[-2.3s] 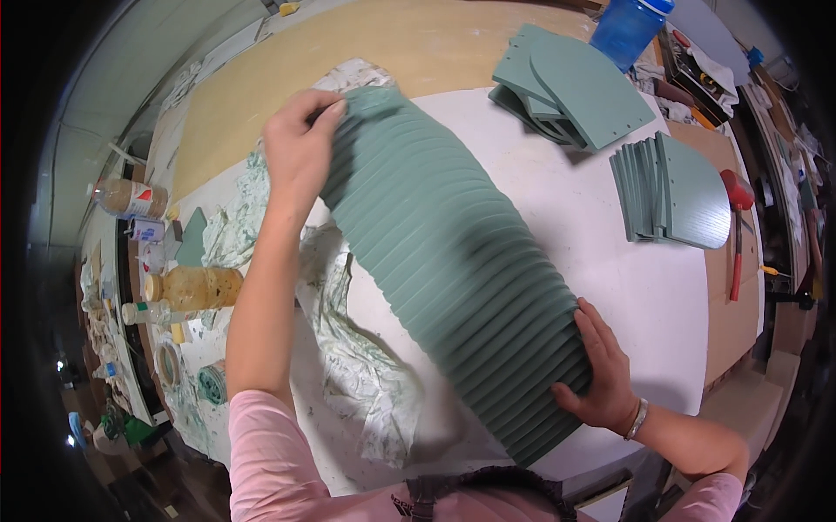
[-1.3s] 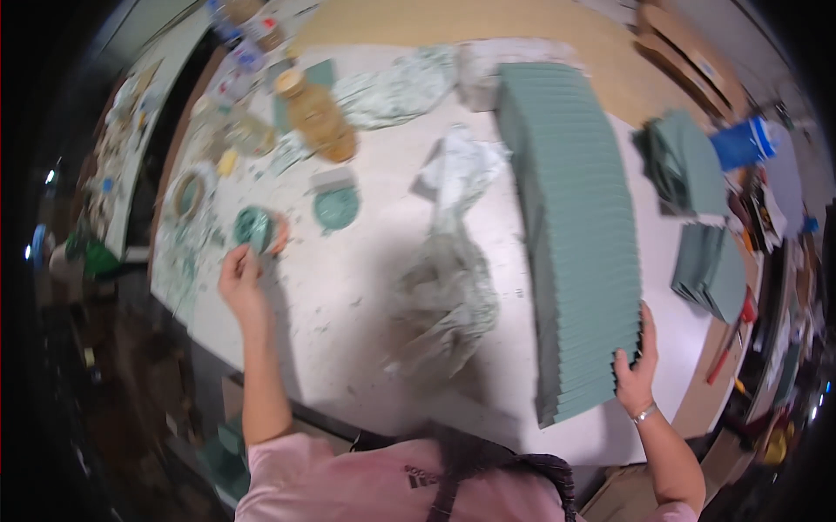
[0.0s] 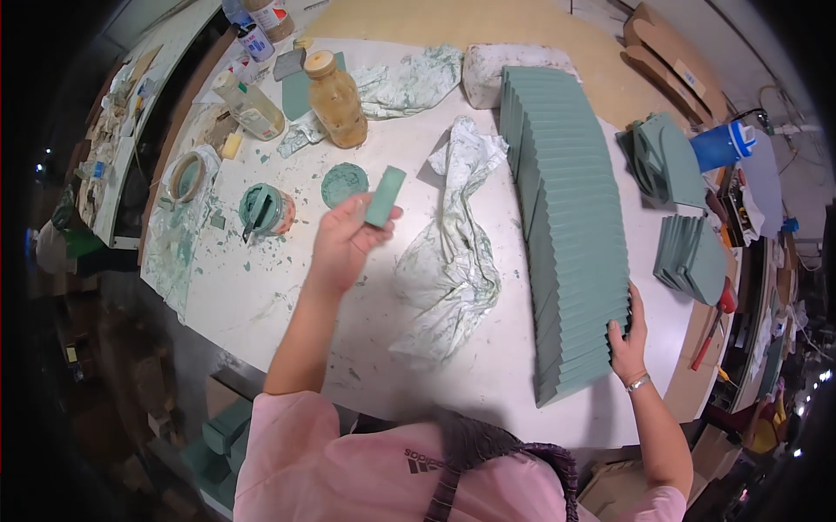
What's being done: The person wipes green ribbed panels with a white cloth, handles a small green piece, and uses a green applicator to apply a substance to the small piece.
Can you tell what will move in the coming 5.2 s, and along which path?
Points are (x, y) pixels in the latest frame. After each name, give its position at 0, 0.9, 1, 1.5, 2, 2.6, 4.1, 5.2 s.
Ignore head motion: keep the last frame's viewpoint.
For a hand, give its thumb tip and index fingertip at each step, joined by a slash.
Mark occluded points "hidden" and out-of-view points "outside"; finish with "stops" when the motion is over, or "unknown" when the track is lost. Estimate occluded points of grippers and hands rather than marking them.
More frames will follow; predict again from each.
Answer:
gray sponge block with green coated edge: (384, 197) (451, 370) (433, 364) (378, 338) (366, 317) (324, 269) (294, 220) (310, 225)
small paste-covered spatula: (257, 218) (257, 218) (257, 218) (256, 201) (257, 202) (260, 203) (250, 202) (260, 209)
left hand: (363, 202)/(382, 195) (253, 240)/(256, 239) (254, 216)/(255, 215) (251, 208)/(249, 202) (252, 198)/(255, 198) (249, 205)/(253, 206) (239, 200)/(242, 200) (254, 203)/(254, 203)
right hand: (611, 322)/(632, 284) (452, 380)/(446, 360) (430, 374)/(426, 356) (370, 350)/(372, 331) (355, 328)/(357, 309) (315, 281)/(315, 264) (296, 221)/(286, 224) (311, 228)/(301, 230)

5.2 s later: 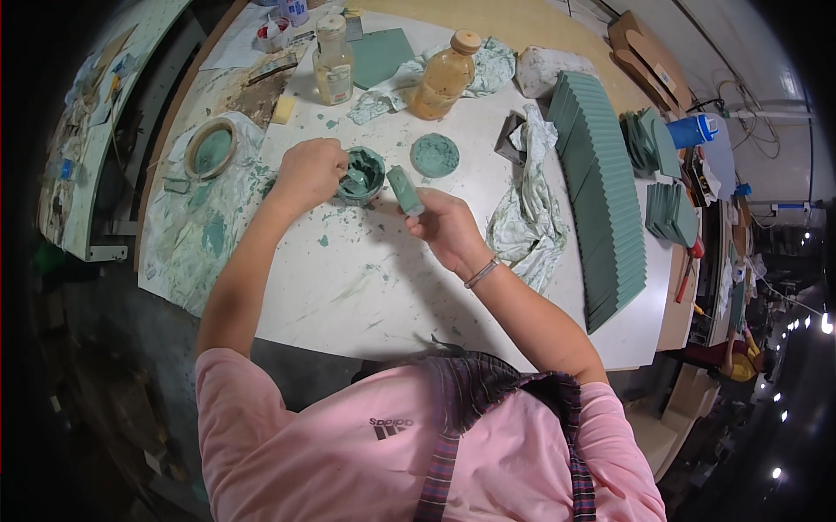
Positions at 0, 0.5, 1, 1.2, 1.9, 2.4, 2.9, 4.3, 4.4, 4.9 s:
gray sponge block with green coated edge: (405, 192) (394, 188) (391, 194) (391, 195) (394, 191) (391, 194) (390, 193) (381, 202) (385, 201) (414, 218)
left hand: (335, 169)/(335, 169) (324, 166)/(328, 168) (315, 166)/(319, 166) (315, 170)/(320, 167) (319, 175)/(325, 173) (315, 173)/(319, 171) (311, 179)/(315, 177) (325, 189)/(328, 187) (323, 185)/(325, 183) (326, 208)/(321, 195)
right hand: (421, 193)/(404, 196) (410, 186)/(392, 191) (406, 190)/(390, 198) (407, 190)/(390, 200) (409, 187)/(390, 195) (405, 192)/(384, 198) (406, 192)/(385, 197) (399, 202)/(380, 208) (401, 203)/(382, 208) (431, 225)/(412, 225)

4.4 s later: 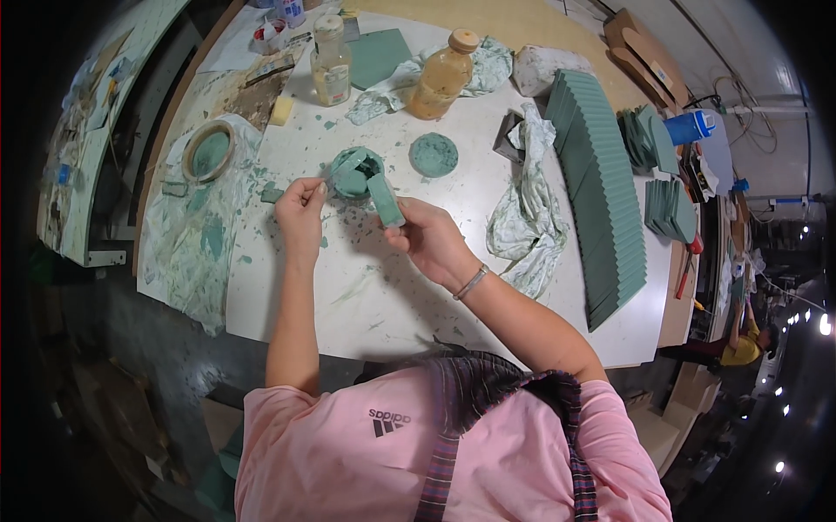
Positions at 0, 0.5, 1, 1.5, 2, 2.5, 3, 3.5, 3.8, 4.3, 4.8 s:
gray sponge block with green coated edge: (385, 201) (415, 218) (490, 271) (576, 185) (582, 69) (595, 89) (598, 89) (607, 101) (595, 84) (602, 99) (596, 90)
left hand: (323, 186)/(325, 184) (326, 209)/(321, 196) (489, 281)/(491, 256) (578, 193)/(570, 169) (576, 70)/(580, 60) (592, 84)/(598, 79) (597, 89)/(603, 85) (603, 94)/(610, 92) (592, 83)/(600, 81) (598, 91)/(607, 91) (592, 87)/(598, 80)
right hand: (401, 204)/(382, 208) (432, 225)/(413, 225) (506, 275)/(488, 275) (631, 301)/(650, 278) (628, 288)/(633, 269) stops

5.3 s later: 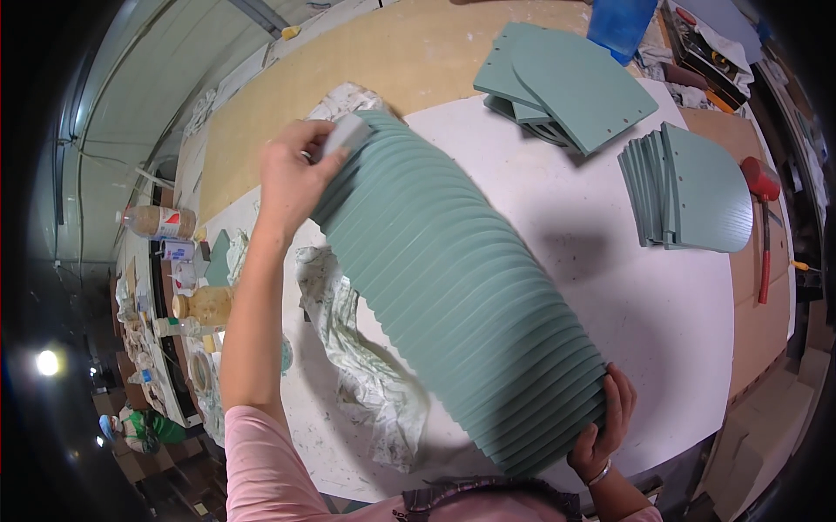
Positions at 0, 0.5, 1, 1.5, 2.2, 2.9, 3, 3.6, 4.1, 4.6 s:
gray sponge block with green coated edge: (345, 136) (355, 105) (350, 98) (333, 106) (286, 147) (334, 131) (328, 121) (318, 123) (296, 172) (358, 191)
left hand: (334, 150)/(326, 132) (351, 120)/(350, 98) (349, 114)/(348, 96) (326, 120)/(315, 107) (291, 155)/(279, 145) (322, 141)/(309, 124) (326, 137)/(316, 122) (318, 137)/(308, 124) (310, 185)/(297, 173) (342, 202)/(332, 183)

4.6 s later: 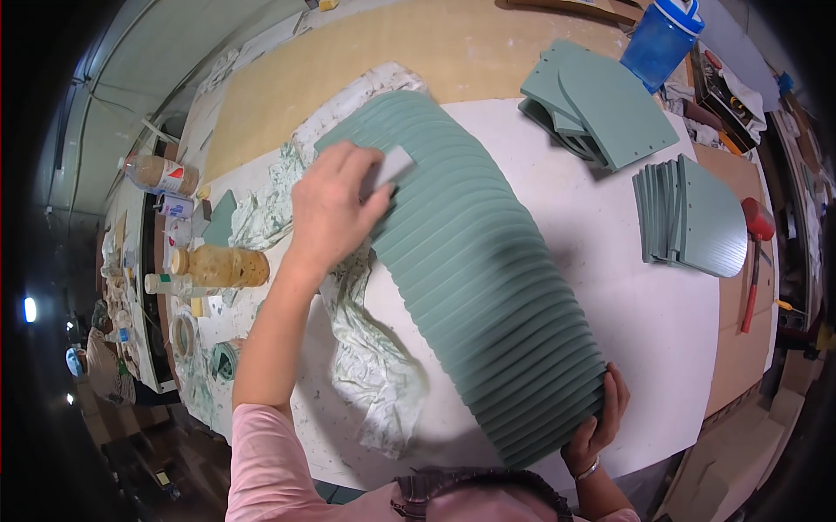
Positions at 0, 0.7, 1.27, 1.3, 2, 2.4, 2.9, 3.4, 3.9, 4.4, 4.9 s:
gray sponge block with green coated edge: (389, 170) (326, 136) (377, 232) (362, 222) (327, 210) (386, 232) (335, 216) (359, 237) (334, 217) (319, 164) (311, 167)
left hand: (371, 178)/(364, 157) (321, 148)/(309, 132) (370, 242)/(364, 217) (357, 233)/(348, 210) (340, 229)/(328, 208) (364, 233)/(354, 213) (342, 234)/(336, 208) (342, 259)/(343, 232) (337, 233)/(330, 211) (316, 179)/(304, 161) (314, 177)/(301, 163)

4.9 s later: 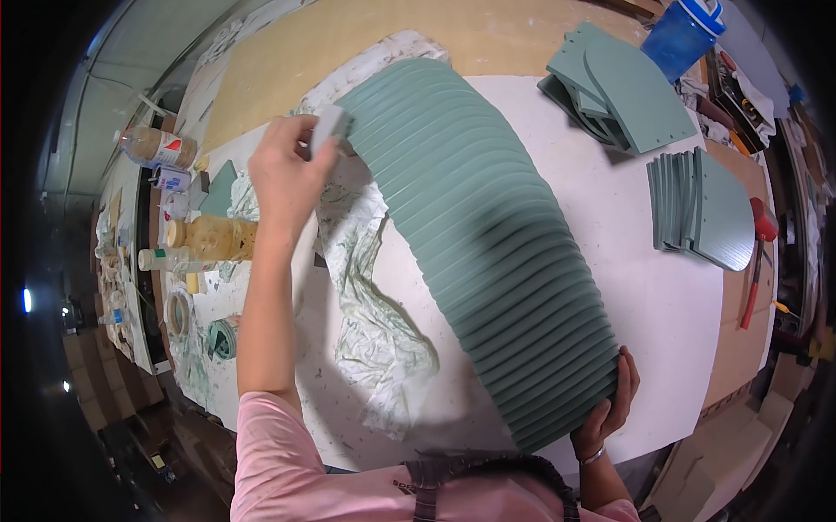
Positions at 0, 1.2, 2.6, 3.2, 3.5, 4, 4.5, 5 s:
gray sponge block with green coated edge: (329, 129) (398, 200) (481, 225) (435, 258) (505, 230) (500, 248) (477, 304) (489, 349)
left hand: (331, 139)/(318, 124) (391, 222)/(383, 194) (451, 244)/(466, 221) (416, 268)/(432, 241) (482, 249)/(497, 221) (472, 258)/(494, 232) (453, 309)/(476, 285) (473, 356)/(493, 336)

